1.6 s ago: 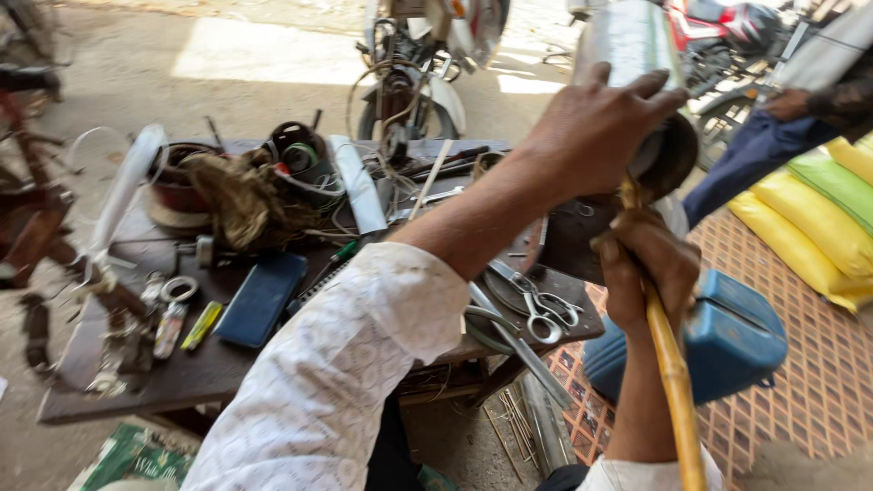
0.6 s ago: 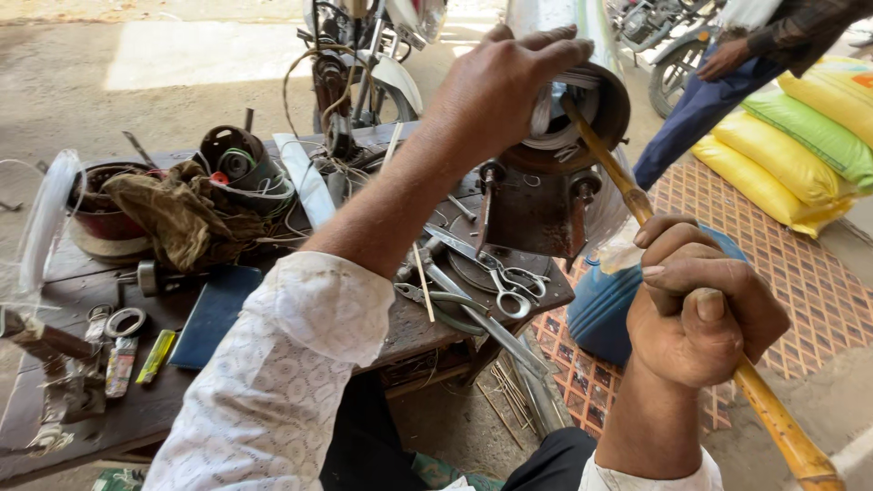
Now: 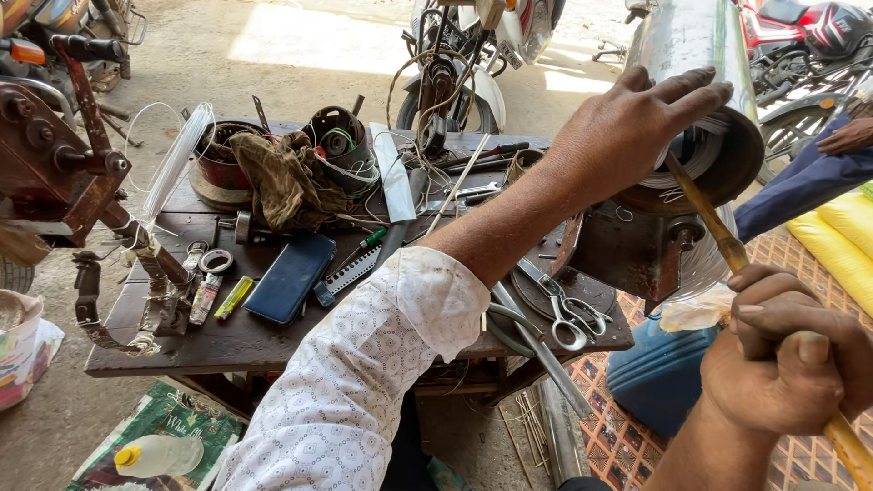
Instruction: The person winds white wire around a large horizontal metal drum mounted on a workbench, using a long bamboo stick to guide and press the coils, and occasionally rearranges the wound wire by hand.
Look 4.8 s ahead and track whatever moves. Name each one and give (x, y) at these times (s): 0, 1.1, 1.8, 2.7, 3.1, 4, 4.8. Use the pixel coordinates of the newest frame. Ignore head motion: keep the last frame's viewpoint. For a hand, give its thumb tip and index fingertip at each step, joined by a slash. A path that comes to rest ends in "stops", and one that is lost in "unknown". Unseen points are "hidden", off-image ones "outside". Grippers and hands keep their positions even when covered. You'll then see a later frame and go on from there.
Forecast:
long bamboo stick: (787, 341) (774, 341) (771, 350) (764, 362) (763, 366) (756, 362) (763, 373)
large metal drum on swivel cradle: (690, 89) (690, 88) (694, 84) (712, 96) (710, 96) (707, 99) (695, 109)
left hand: (655, 130)/(728, 85) (660, 136)/(726, 81) (659, 125)/(726, 81) (657, 127)/(713, 89) (655, 128)/(711, 90) (649, 131)/(707, 88) (319, 54)/(321, 66)
right hand: (808, 332)/(758, 323) (805, 347)/(754, 333) (795, 350)/(750, 335) (770, 373)/(728, 349) stops

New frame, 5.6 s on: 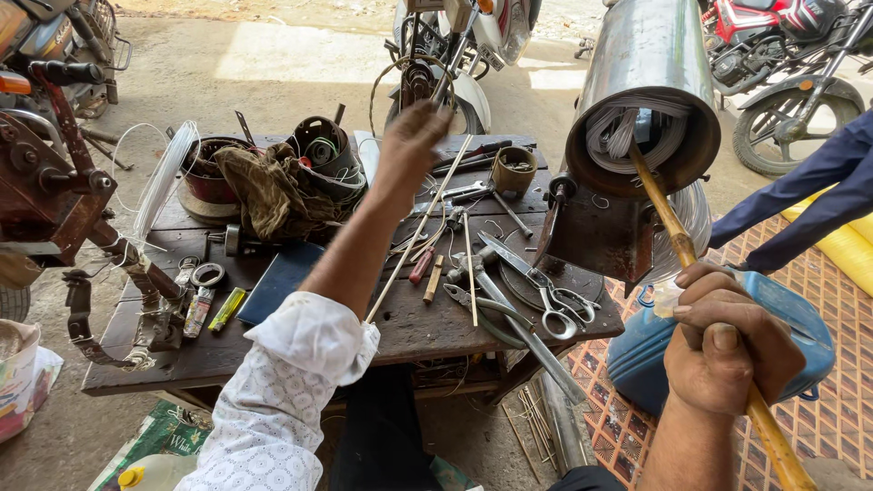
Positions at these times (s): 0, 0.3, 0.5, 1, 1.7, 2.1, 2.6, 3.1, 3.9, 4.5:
long bamboo stick: (720, 334) (726, 350) (761, 384) (800, 415) (731, 323) (760, 329) (769, 355) (796, 399) (831, 421) (748, 386)
large metal drum on swivel cradle: (647, 89) (647, 89) (659, 101) (655, 92) (652, 91) (651, 91) (649, 100) (664, 114) (643, 109) (644, 108)
left hand: (446, 114)/(438, 101) (562, 192)/(556, 137) (594, 194)/(600, 109) (582, 131)/(641, 55) (591, 124)/(638, 54) (588, 138)/(619, 66) (569, 147)/(586, 78) (631, 108)/(651, 75) (560, 133)/(580, 68) (560, 132)/(573, 74)
right hand: (724, 327)/(694, 313) (726, 334)/(691, 316) (760, 376)/(717, 346) (716, 210)/(684, 212) (739, 306)/(702, 294) (824, 375)/(756, 347) (832, 401)/(765, 361) (824, 420)/(751, 373) (834, 342)/(752, 310) (749, 258)/(703, 259)

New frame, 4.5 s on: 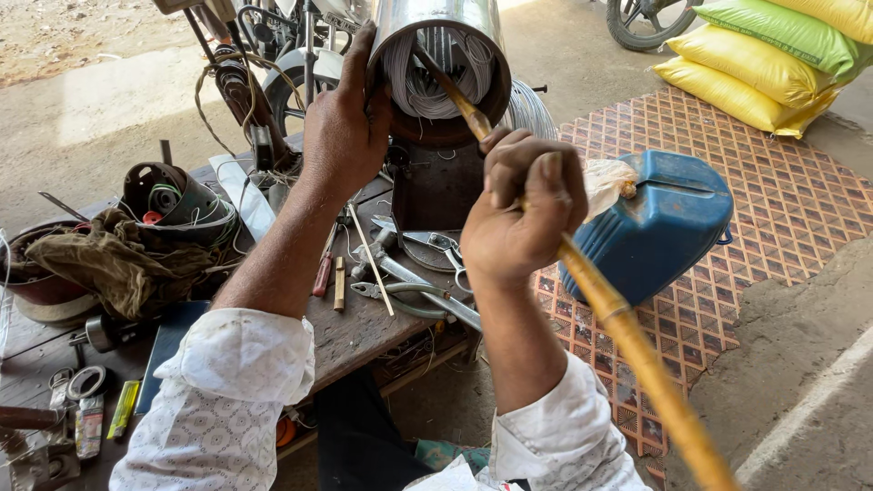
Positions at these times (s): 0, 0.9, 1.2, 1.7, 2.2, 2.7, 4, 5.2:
long bamboo stick: (593, 289) (554, 280) (537, 276) (545, 360) (515, 389) (449, 394) (352, 260) (356, 262)
large metal drum on swivel cradle: (439, 38) (442, 29) (440, 19) (441, 29) (442, 40) (442, 40) (442, 40) (450, 22)
left hand: (381, 91)/(361, 25) (404, 91)/(373, 18) (403, 90)/(374, 17) (405, 115)/(380, 58) (358, 317)/(370, 297) (355, 345)/(381, 343) (375, 225)/(359, 195) (412, 69)/outside
right hand: (555, 165)/(522, 180) (614, 222)/(568, 231) (765, 332)/(669, 324) (711, 424)/(644, 396) (622, 430)/(562, 436) (505, 389)/(480, 396) (463, 294)/(471, 272) (548, 250)/(553, 245)

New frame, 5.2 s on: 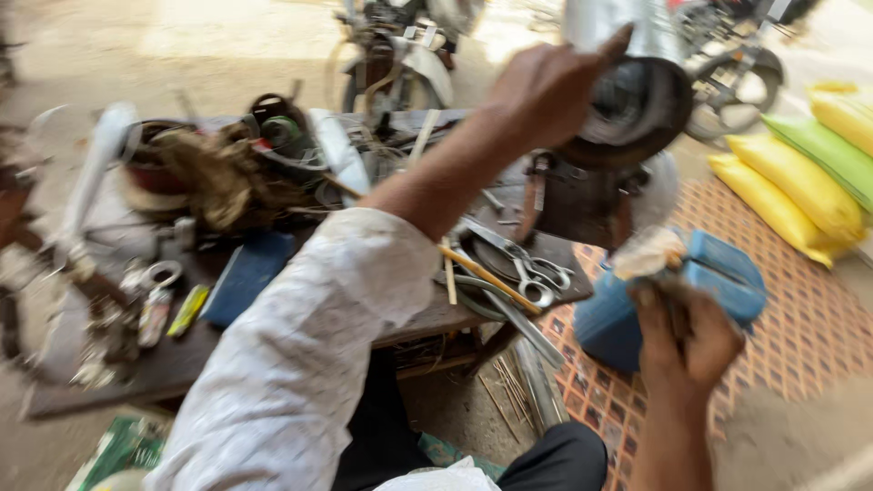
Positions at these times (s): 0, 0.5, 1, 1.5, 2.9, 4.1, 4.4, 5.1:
white wire winding: (621, 120) (617, 120) (603, 119) (597, 123) (597, 130) (592, 122) (591, 121) (589, 111)
left hand: (567, 90)/(629, 18) (564, 113)/(584, 97) (539, 136)/(569, 105) (536, 138)/(540, 131) (563, 127)/(565, 131) (551, 124)/(567, 115) (540, 137)/(553, 120) (528, 143)/(521, 167)
right hand: (649, 290)/(654, 287) (624, 174)/(642, 145) (576, 144)/(604, 161) (567, 138)/(598, 153) (577, 156)/(592, 129) (575, 152)/(585, 109) (578, 152)/(585, 109) (576, 148)/(592, 118)

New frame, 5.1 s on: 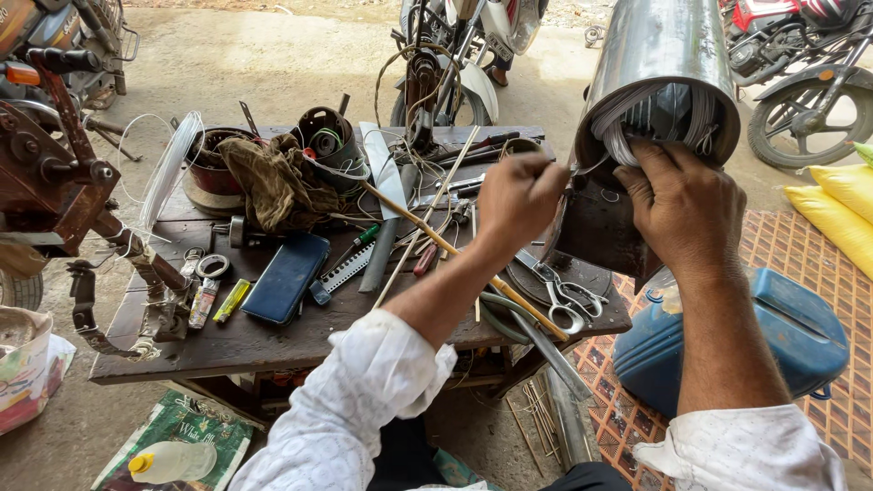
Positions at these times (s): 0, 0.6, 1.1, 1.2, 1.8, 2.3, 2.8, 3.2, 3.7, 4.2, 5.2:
large metal drum on swivel cradle: (660, 82) (660, 82) (660, 82) (660, 82) (660, 82) (660, 82) (660, 82) (660, 82) (660, 82) (660, 82) (666, 99)
white wire winding: (628, 134) (621, 143) (648, 143) (651, 141) (653, 150) (662, 139) (658, 143) (637, 150) (670, 136) (671, 140) (659, 152)
left hand: (562, 164)/(555, 187) (499, 197)/(488, 175) (588, 158)/(588, 155) (588, 158)/(591, 157) (603, 154)/(614, 147) (618, 188)/(604, 154) (610, 172)/(603, 152) (625, 187)/(617, 146) (634, 179)/(629, 142) (623, 180)/(626, 146) (619, 164)/(623, 59)
right hand: (614, 171)/(634, 141) (607, 174)/(637, 151) (618, 183)/(645, 170) (621, 180)/(647, 171) (634, 181)/(652, 174) (623, 171)/(655, 165) (620, 171)/(654, 176) (631, 179)/(646, 169) (645, 170)/(671, 159) (648, 182)/(653, 173) (682, 182)/(807, 122)

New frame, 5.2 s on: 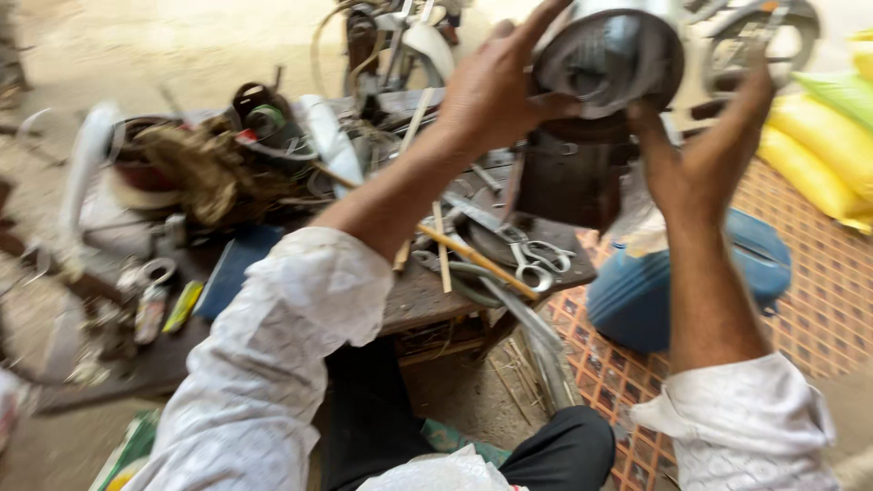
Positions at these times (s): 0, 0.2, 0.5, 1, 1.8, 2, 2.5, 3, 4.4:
large metal drum on swivel cradle: (610, 34) (616, 29) (619, 26) (622, 26) (626, 17) (622, 16) (663, 38) (689, 53) (690, 84)
white wire winding: (607, 93) (600, 94) (594, 101) (592, 89) (586, 84) (586, 84) hidden hidden (590, 149)
left hand: (570, 111)/outside (565, 92)/outside (563, 99)/(552, 6) (576, 87)/outside (541, 177)/(497, 87) (512, 192)/(511, 105) (421, 59)/outside (467, 175)/(458, 143) (545, 180)/(536, 81)
right hand: (632, 122)/(748, 47) (598, 114)/(682, 42) (591, 120)/(674, 45) (600, 90)/(674, 26) (596, 117)/(696, 59) (642, 120)/(723, 80) (774, 218)/(796, 208) (659, 211)/(703, 170) (606, 190)/(615, 143)

